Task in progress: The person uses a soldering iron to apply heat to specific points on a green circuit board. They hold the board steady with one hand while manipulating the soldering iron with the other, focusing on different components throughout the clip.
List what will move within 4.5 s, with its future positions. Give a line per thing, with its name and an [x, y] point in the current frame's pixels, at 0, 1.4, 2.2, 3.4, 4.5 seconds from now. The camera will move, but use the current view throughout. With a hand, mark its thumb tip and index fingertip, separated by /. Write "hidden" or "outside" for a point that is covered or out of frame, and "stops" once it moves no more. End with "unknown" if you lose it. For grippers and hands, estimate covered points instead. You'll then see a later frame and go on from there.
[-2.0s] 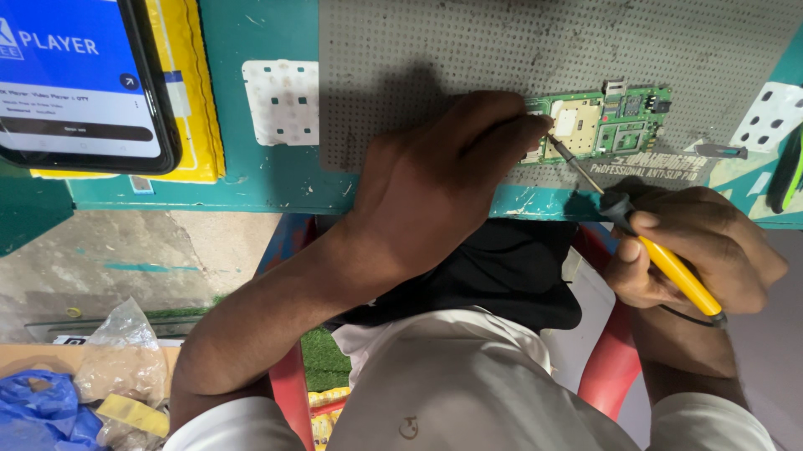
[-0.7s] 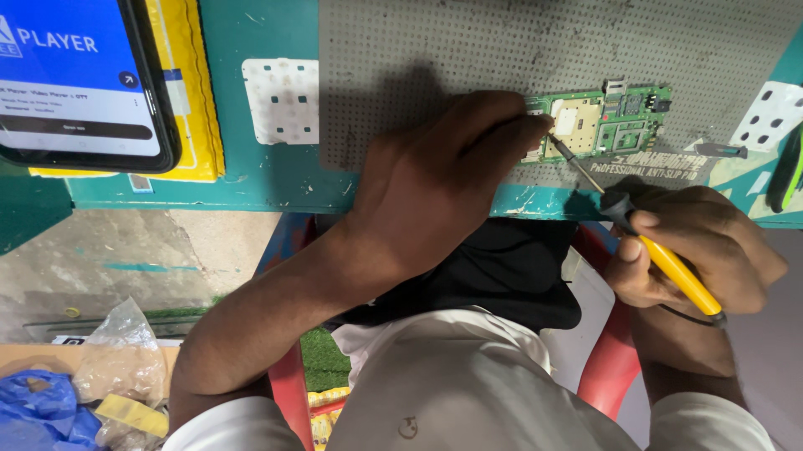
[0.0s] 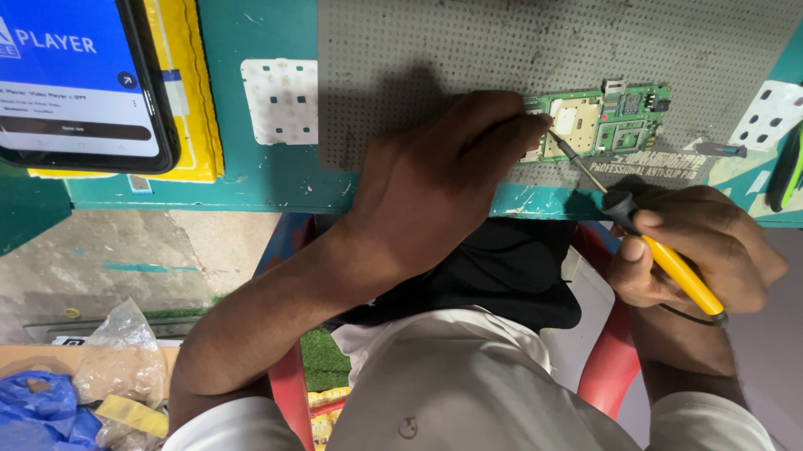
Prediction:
left hand: [499, 151]/[526, 124] [510, 146]/[536, 120] [510, 148]/[535, 122] stops

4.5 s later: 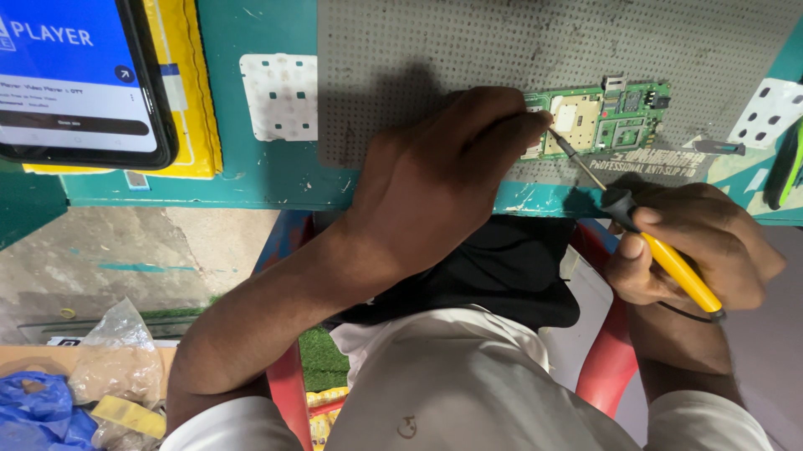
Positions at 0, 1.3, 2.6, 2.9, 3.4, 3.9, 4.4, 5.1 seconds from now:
yellow-handled soldering iron: [642, 231] [640, 232] [642, 231] [640, 231] [639, 230] [642, 232] [650, 231] [720, 229]
left hand: [517, 143]/[536, 116] [526, 146]/[537, 116] [522, 151]/[535, 119] [521, 150]/[534, 121] [521, 154]/[537, 116] [488, 164]/[539, 126] [503, 142]/[518, 127] [516, 161]/[528, 152]
right hand: [616, 229]/[650, 212] [615, 227]/[647, 213] [617, 230]/[653, 214] [618, 227]/[651, 215] [617, 227]/[648, 210] [619, 230]/[652, 214] [626, 233]/[662, 214] [718, 251]/[739, 217]

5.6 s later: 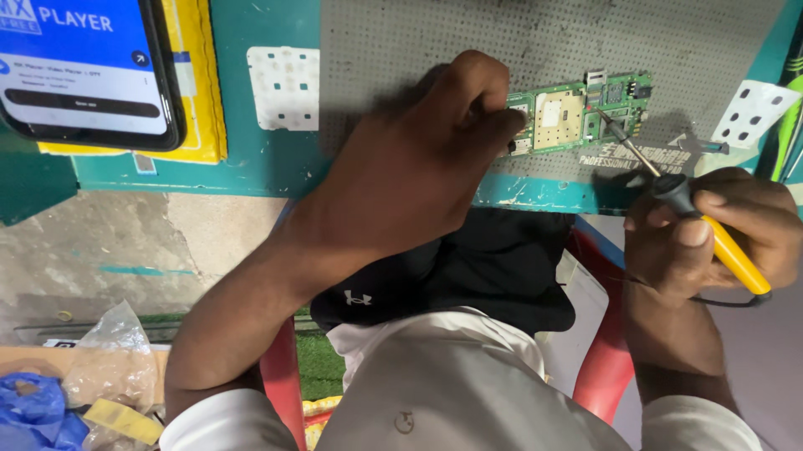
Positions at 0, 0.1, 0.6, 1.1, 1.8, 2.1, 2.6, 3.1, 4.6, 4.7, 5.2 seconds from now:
yellow-handled soldering iron: [698, 214] [694, 213] [703, 207] [754, 181] outside outside outside outside outside outside [707, 183]
left hand: [494, 144]/[509, 128] [495, 142]/[510, 125] [490, 140]/[494, 136] [504, 145]/[497, 131] [511, 146]/[496, 134] [498, 115]/[511, 98] [483, 104]/[490, 45] [514, 108]/[527, 75] [480, 106]/[531, 75] [479, 114]/[529, 82] [526, 144]/[529, 113]
right hand: [696, 225]/[715, 199] [692, 228]/[713, 200] [705, 229]/[720, 195] [787, 186]/[750, 184] outside outside outside outside outside outside [692, 184]/[707, 163]

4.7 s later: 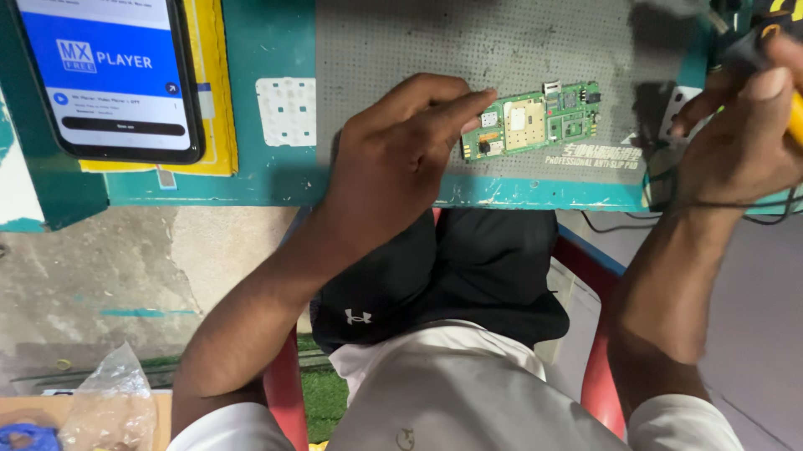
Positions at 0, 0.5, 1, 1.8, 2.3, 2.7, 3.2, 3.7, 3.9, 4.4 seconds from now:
yellow-handled soldering iron: [778, 73] [655, 178] [715, 159] [610, 193] [594, 212] [593, 211] [590, 210] stops
left hand: [454, 128]/[487, 96] [494, 149]/[493, 123] [487, 210]/[515, 186] [485, 128]/[482, 101] [479, 138]/[488, 115] [476, 138]/[481, 109] [475, 142]/[481, 111] [468, 146]/[482, 112] stops
right hand: [763, 89]/[762, 60] [642, 180]/[652, 162] [731, 163]/[709, 163] [595, 191]/[617, 172] [579, 209]/[595, 200] [582, 212]/[600, 201] [577, 204]/[590, 197] [574, 205]/[590, 200] [574, 205]/[590, 200] [572, 212]/[592, 202]

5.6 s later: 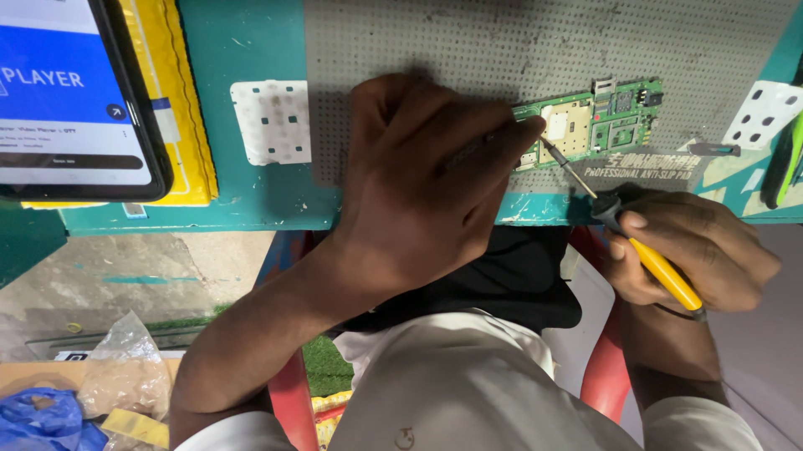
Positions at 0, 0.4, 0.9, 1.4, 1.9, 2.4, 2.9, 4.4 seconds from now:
yellow-handled soldering iron: [627, 233] [629, 232] [628, 235] [737, 206] [698, 225] [698, 251] [688, 246] [637, 214]
left hand: [504, 159]/[536, 126] [495, 156]/[534, 118] [507, 165]/[526, 137] [550, 195]/[573, 181] [610, 279]/[645, 287] [595, 296]/[623, 292] [586, 299]/[598, 284] [466, 158]/[501, 110]
right hand: [612, 230]/[632, 216] [613, 221]/[637, 213] [614, 228]/[635, 216] [698, 262]/[729, 207] [619, 252]/[626, 231] [610, 268]/[618, 254] [611, 273]/[621, 257] [634, 226]/[654, 187]

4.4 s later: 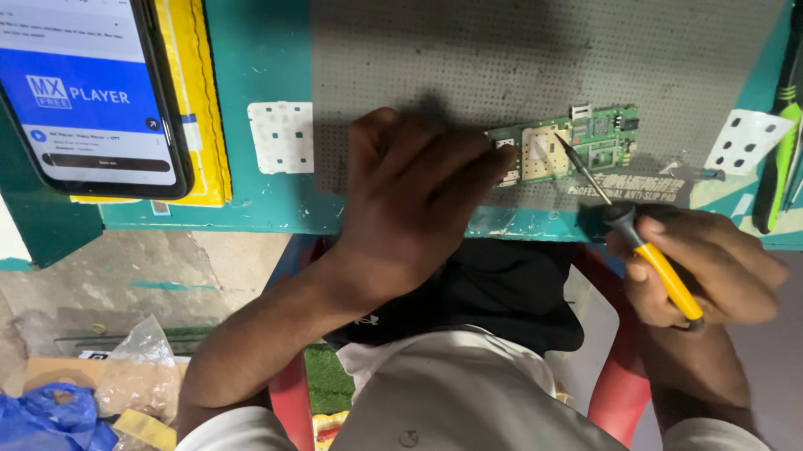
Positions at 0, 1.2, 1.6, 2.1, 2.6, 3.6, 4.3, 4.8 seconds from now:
yellow-handled soldering iron: [636, 242] [610, 247] stops
left hand: [474, 187]/[504, 148] [483, 184]/[495, 147] [487, 185]/[495, 147] [490, 180]/[494, 148] [490, 178]/[494, 146] [485, 179]/[496, 146] stops
right hand: [634, 253]/[652, 217] [603, 246]/[621, 224] stops

